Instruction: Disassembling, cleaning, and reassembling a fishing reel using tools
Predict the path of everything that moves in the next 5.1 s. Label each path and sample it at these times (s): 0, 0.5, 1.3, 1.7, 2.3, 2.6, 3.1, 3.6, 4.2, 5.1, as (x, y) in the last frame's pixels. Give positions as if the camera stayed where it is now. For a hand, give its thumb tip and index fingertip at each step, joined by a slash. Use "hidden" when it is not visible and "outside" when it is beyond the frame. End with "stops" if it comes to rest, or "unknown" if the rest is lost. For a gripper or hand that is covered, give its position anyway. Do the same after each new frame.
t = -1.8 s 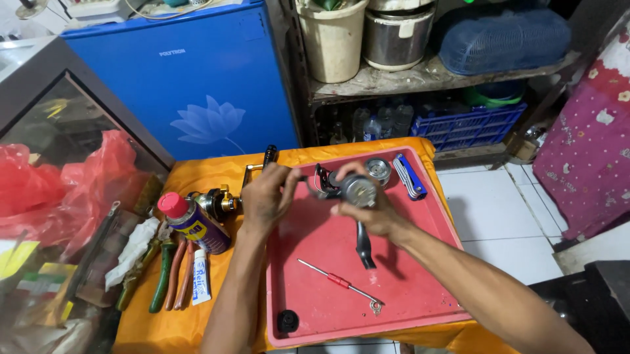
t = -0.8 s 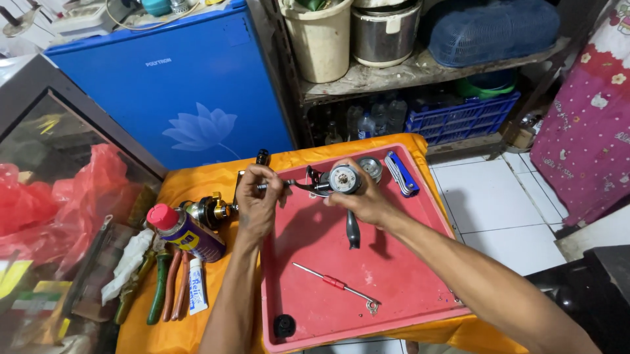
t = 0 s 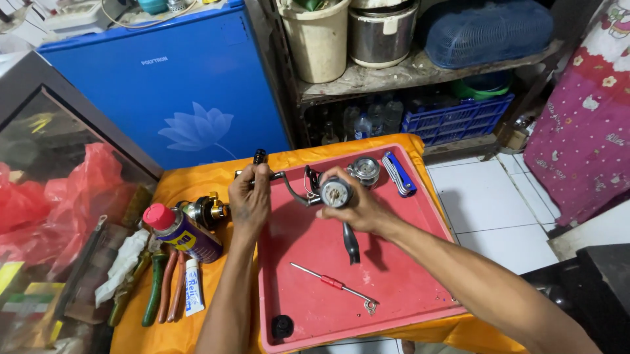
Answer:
grey spinning reel body with crank handle: (336, 195) (345, 177) (362, 164) (354, 169) (353, 180) (366, 168) (341, 190) (344, 179) (358, 177) (363, 180)
left hand: (262, 165)/(273, 184) (288, 183)/(288, 203) (306, 191)/(304, 189) (287, 182)/(290, 167) (279, 168)/(278, 158) (294, 182)/(291, 178) (253, 166)/(267, 190) (275, 176)/(275, 204) (291, 185)/(283, 211) (296, 182)/(286, 212)
right hand: (324, 216)/(320, 184) (324, 199)/(329, 178) (341, 183)/(350, 183) (335, 185)/(344, 181) (325, 199)/(330, 171) (332, 177)/(344, 172) (323, 219)/(321, 188) (324, 201)/(327, 189) (337, 187)/(347, 158) (343, 186)/(353, 158)

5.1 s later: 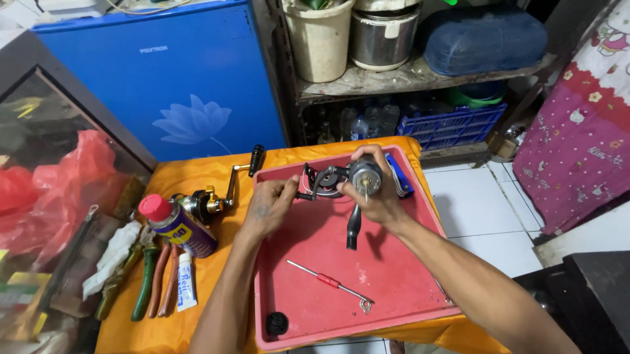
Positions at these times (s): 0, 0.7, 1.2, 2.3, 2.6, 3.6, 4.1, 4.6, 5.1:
grey spinning reel body with crank handle: (363, 179) (330, 212) (359, 180) (333, 211) (329, 210) (259, 186) stops
small white tissue wad: hidden hidden hidden hidden hidden (368, 169) (362, 223) hidden hidden
left hand: (296, 179)/(284, 209) (259, 164)/(263, 196) (285, 176)/(279, 207) (290, 206)/(299, 167) (337, 242)/(340, 190) (229, 170)/(275, 176) (231, 169)/(269, 175) stops
right hand: (344, 185)/(355, 157) (321, 234)/(317, 196) (341, 187)/(352, 157) (316, 234)/(311, 199) (310, 231)/(310, 213) (345, 158)/(338, 152) (351, 233)/(351, 229) (354, 253)/(335, 235) (326, 242)/(313, 223)

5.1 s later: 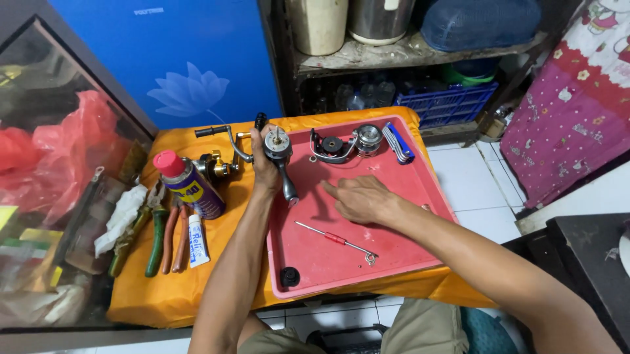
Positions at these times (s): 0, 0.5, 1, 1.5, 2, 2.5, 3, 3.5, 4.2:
grey spinning reel body with crank handle: (277, 147) (276, 148) (280, 149) (283, 151) (284, 151) (286, 150) (287, 152) (313, 163) (322, 171)
small white tissue wad: hidden hidden (440, 187) (465, 182) hidden hidden hidden hidden hidden
left hand: (250, 129)/(283, 139) (252, 131)/(283, 139) (255, 131)/(287, 139) (263, 129)/(290, 140) (264, 129)/(292, 140) (265, 129)/(291, 140) (268, 130)/(292, 142) (306, 143)/(315, 156) (333, 147)/(335, 157)
right hand: (338, 203)/(323, 187) (345, 197)/(335, 188) (414, 181)/(417, 179) (443, 181)/(458, 153) (399, 239)/(390, 218) (405, 215)/(403, 191) (386, 233)/(370, 210) (458, 188)/(453, 161) (376, 227)/(356, 208)

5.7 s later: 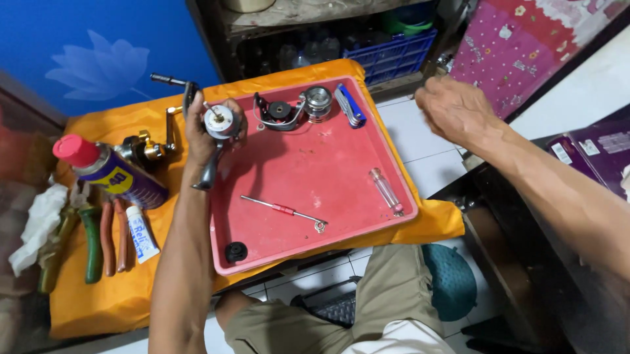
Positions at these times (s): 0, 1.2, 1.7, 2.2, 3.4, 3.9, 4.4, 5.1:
left hand: (194, 94)/(242, 119) (200, 97)/(245, 118) (202, 96)/(247, 118) stops
right hand: (425, 113)/(428, 106) (384, 200)/(383, 191) (357, 221)/(368, 203) (354, 184)/(366, 168) (347, 160)/(367, 136) (405, 99)/(422, 100) (370, 166)/(361, 152) (373, 180)/(359, 159)

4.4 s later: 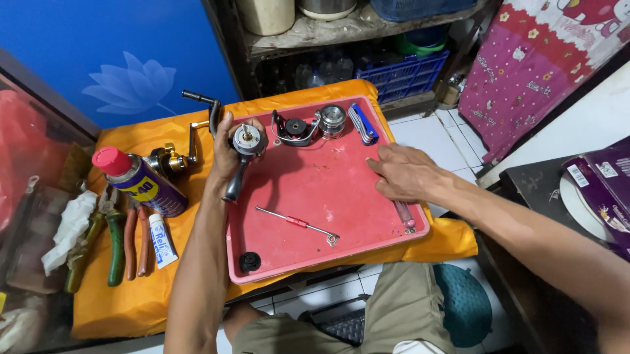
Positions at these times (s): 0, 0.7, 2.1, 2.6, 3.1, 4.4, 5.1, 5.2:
grey spinning reel body with crank handle: (246, 143) (246, 142) (247, 141) (251, 142) (251, 139) (272, 154) (278, 150) (279, 150)
left hand: (230, 112)/(267, 132) (229, 112)/(264, 131) (228, 113)/(266, 130) (232, 115)/(268, 129) (231, 114)/(266, 131) (261, 123)/(291, 137) (269, 154)/(289, 125) (268, 154)/(288, 129)
right hand: (380, 181)/(371, 167) (383, 194)/(370, 173) (363, 196)/(370, 187) (303, 258)/(281, 253) (312, 225)/(304, 218) (268, 161)/(264, 133) (279, 160)/(268, 131) (279, 160)/(267, 129)

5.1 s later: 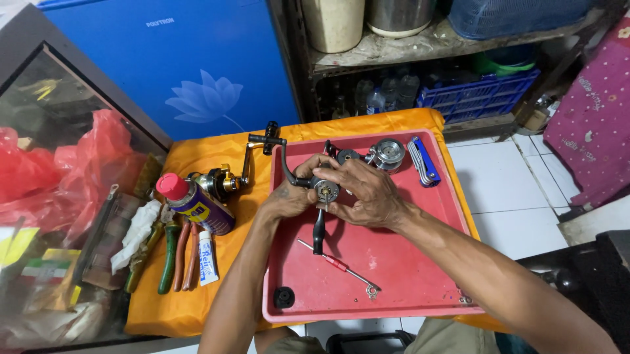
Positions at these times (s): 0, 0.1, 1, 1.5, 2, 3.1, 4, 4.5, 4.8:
grey spinning reel body with crank handle: (324, 190) (325, 190) (306, 163) (311, 168) (316, 156) (346, 118) (321, 143) (339, 126) (313, 153)
left hand: (314, 195)/(340, 161) (313, 195)/(338, 164) (324, 169)/(297, 149) (329, 179)/(305, 148) (312, 152)/(312, 147) (279, 140)/(280, 120) (258, 134)/(262, 132) (282, 149)/(248, 129) (250, 131)/(244, 125)
right hand: (324, 203)/(315, 172) (324, 203)/(315, 170) (334, 175)/(331, 167) (338, 178)/(339, 179) (332, 200)/(339, 176) (348, 187)/(343, 192) (332, 215)/(330, 212) (337, 193)/(337, 191) (328, 220)/(328, 216)

